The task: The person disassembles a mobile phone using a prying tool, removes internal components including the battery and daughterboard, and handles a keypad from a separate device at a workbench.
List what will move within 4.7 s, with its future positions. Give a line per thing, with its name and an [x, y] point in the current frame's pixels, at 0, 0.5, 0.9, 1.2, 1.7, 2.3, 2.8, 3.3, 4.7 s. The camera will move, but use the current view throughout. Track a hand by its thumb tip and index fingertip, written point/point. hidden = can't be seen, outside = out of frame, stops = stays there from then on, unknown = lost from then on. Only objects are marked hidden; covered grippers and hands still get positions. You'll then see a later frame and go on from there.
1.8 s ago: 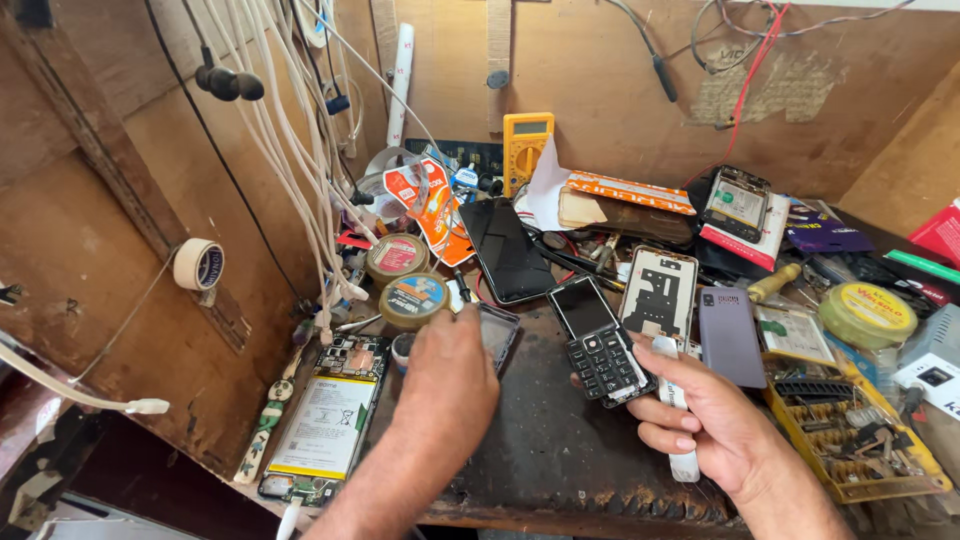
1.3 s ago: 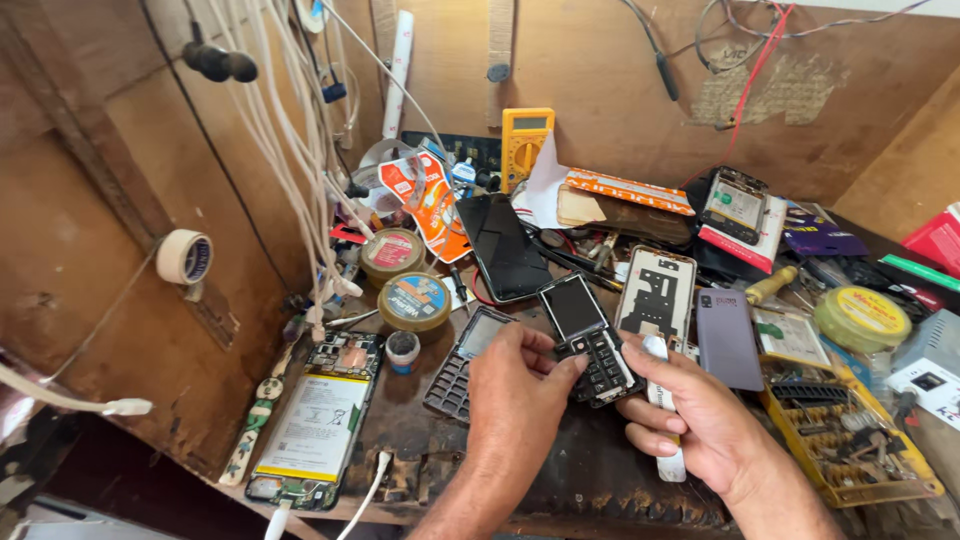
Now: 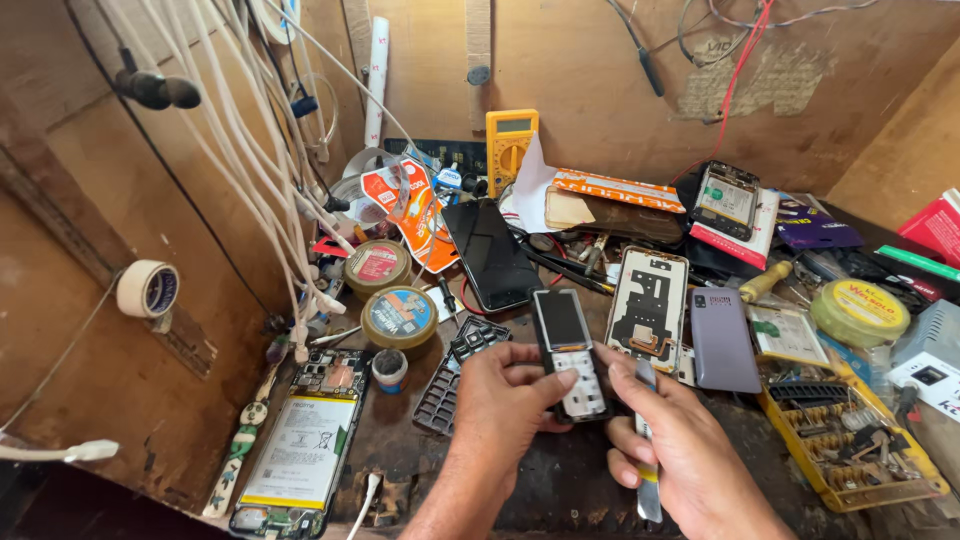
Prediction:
black feature phone body: [570, 354] [554, 386] [553, 382] [548, 378] [549, 374] [546, 374] [552, 388] stops
flat metal prying tool: [646, 438] [675, 407] [653, 361] [641, 352] [640, 344] [641, 361] hidden hidden [653, 402]
left hand: [570, 373]/[554, 359] [533, 394]/[521, 363] [567, 424]/[517, 339] [557, 426]/[513, 344] [557, 421]/[517, 342] [567, 423]/[509, 340] [518, 399]/[513, 360] [522, 402]/[518, 367] [559, 426]/[513, 367]
right hand: [621, 369]/[596, 354] [640, 364]/[625, 381] [615, 335]/[600, 347] [602, 330]/[595, 345] [600, 321]/[597, 340] [575, 338]/[588, 321] [563, 458]/[562, 440] [562, 463]/[566, 450] [611, 376]/[631, 375]

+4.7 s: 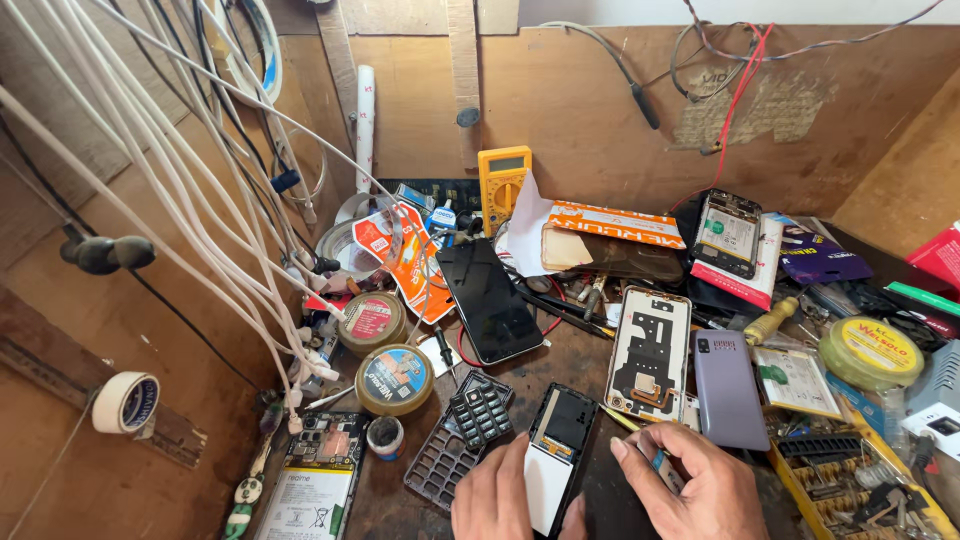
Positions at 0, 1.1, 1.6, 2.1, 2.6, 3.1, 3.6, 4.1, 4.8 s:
black feature phone body: [555, 453] [540, 455] [544, 451] [547, 437] [550, 439] [554, 442] [552, 421] [547, 406] [549, 406]
flat metal prying tool: [663, 468] [581, 351] [605, 359] stops
gold screwdriver with black cap: [633, 428] [633, 428] [628, 418] [629, 408] [652, 409] [644, 429] [626, 402] [628, 388] [626, 386]
left hand: [566, 500]/[517, 440] [550, 493]/[502, 421] [559, 490]/[506, 407] [555, 479]/[513, 399] [560, 470]/[512, 422] [560, 481]/[508, 402] [559, 458]/[515, 378] [557, 441]/[517, 362] [552, 443]/[516, 365]
right hand: [618, 449]/[639, 445] [567, 351]/[559, 332] [635, 429]/[643, 404] [653, 432]/[639, 398] [655, 431]/[661, 415] [644, 454]/[640, 429] [632, 428]/[635, 413] [618, 412]/[626, 393] [620, 409]/[628, 396]

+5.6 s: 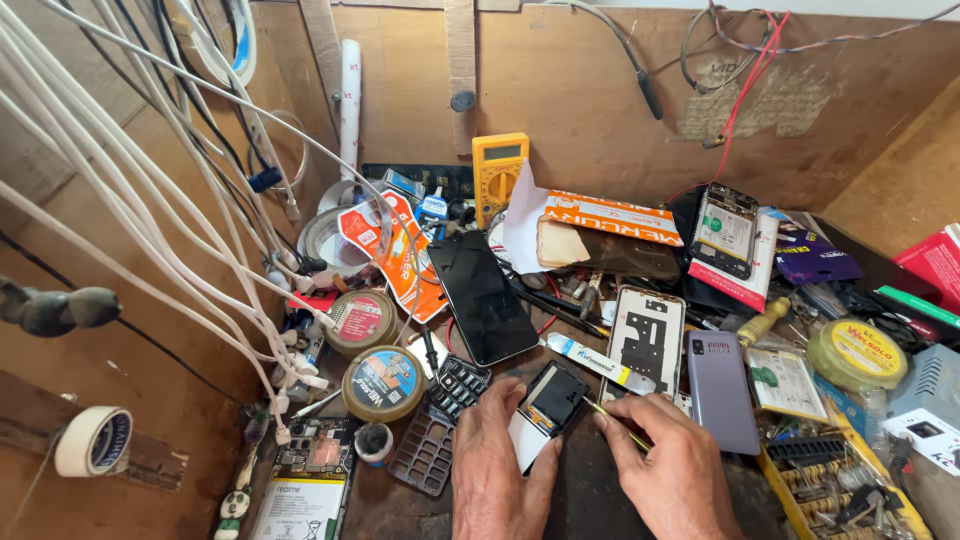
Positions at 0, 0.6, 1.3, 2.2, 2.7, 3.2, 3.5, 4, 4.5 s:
gold screwdriver with black cap: [627, 429] [627, 438] [628, 436] [566, 467] [566, 467] [620, 472] [610, 453] [536, 408] [533, 375]
right hand: [605, 422]/[614, 408] [608, 423]/[612, 401] [621, 408]/[628, 385] [553, 413]/[581, 382] [596, 408]/[623, 410] [646, 441]/[674, 440] [631, 373]/[626, 356] [582, 351]/[576, 336] [572, 325]/[579, 287]

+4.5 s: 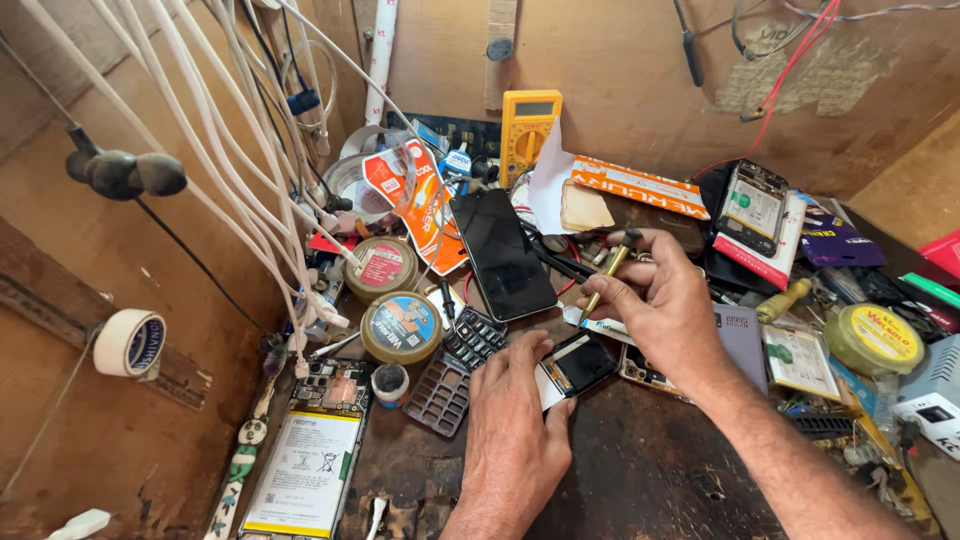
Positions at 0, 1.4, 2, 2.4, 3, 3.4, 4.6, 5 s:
gold screwdriver with black cap: [606, 276] [558, 288] [648, 267] [671, 347] [721, 366] [756, 337] [671, 333] [647, 343]
right hand: [599, 280]/[609, 243] [554, 280]/[543, 245] [622, 271]/[617, 253] [615, 340]/[619, 338] [611, 342]/[602, 344] [633, 332]/[623, 339] [605, 347]/[611, 342] [611, 350]/[603, 345]

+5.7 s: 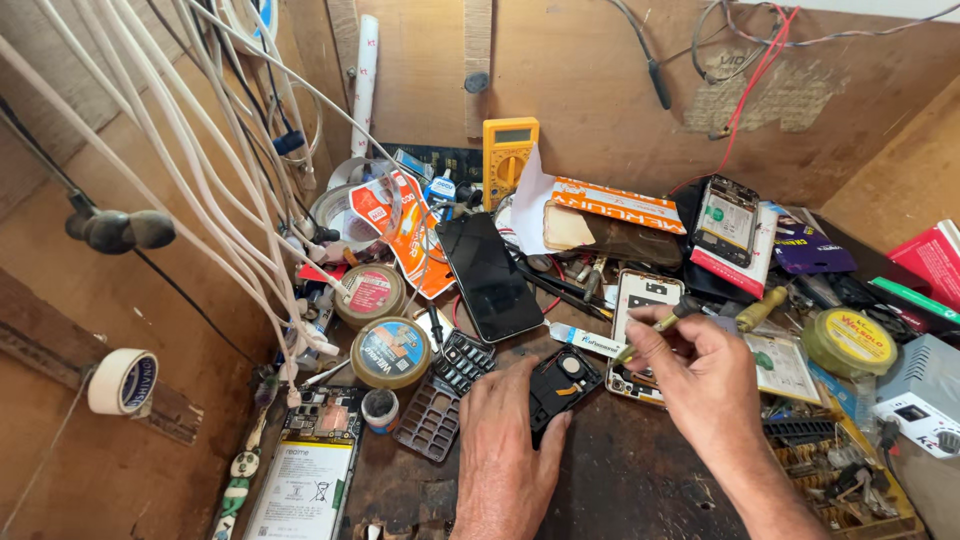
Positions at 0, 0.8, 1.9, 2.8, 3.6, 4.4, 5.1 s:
gold screwdriver with black cap: [648, 334] [626, 325] [621, 326] [626, 325] [658, 374] [621, 333] [625, 319]
right hand: [636, 333]/[637, 322] [613, 328]/[644, 283] [605, 327]/[631, 286] [610, 327]/[638, 287] [643, 379]/[649, 367] [611, 334]/[646, 283] [611, 322]/[638, 279]

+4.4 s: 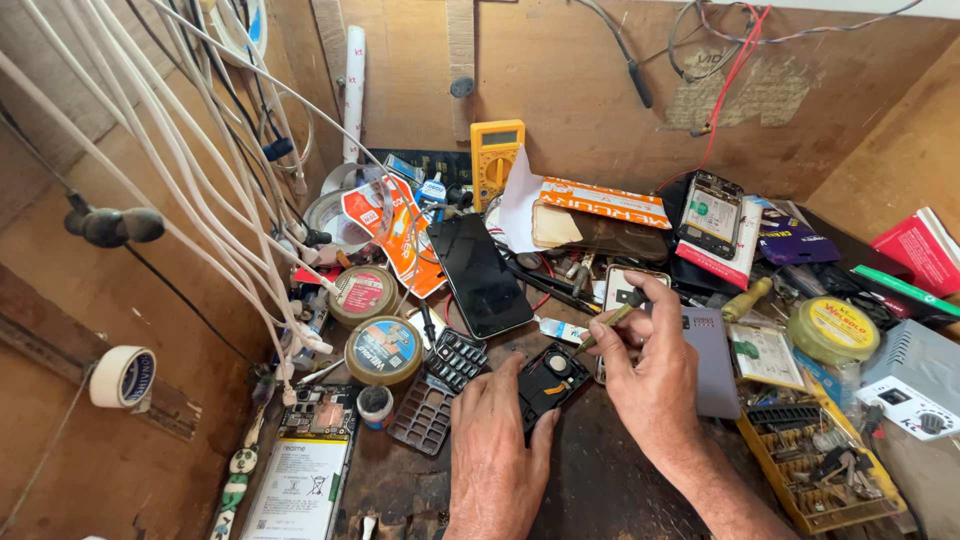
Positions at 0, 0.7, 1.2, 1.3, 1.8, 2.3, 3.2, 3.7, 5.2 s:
gold screwdriver with black cap: [606, 326] [611, 312] [609, 316] [609, 315] [605, 313] [595, 316] [603, 297] [597, 292] hidden
right hand: [597, 327]/[628, 276] [598, 316]/[622, 273] [599, 314]/[621, 276] [600, 312]/[621, 276] [593, 309]/[614, 269] [583, 312]/[604, 272] [596, 292]/[629, 244] [596, 303]/[597, 285] [555, 373]/[570, 362]

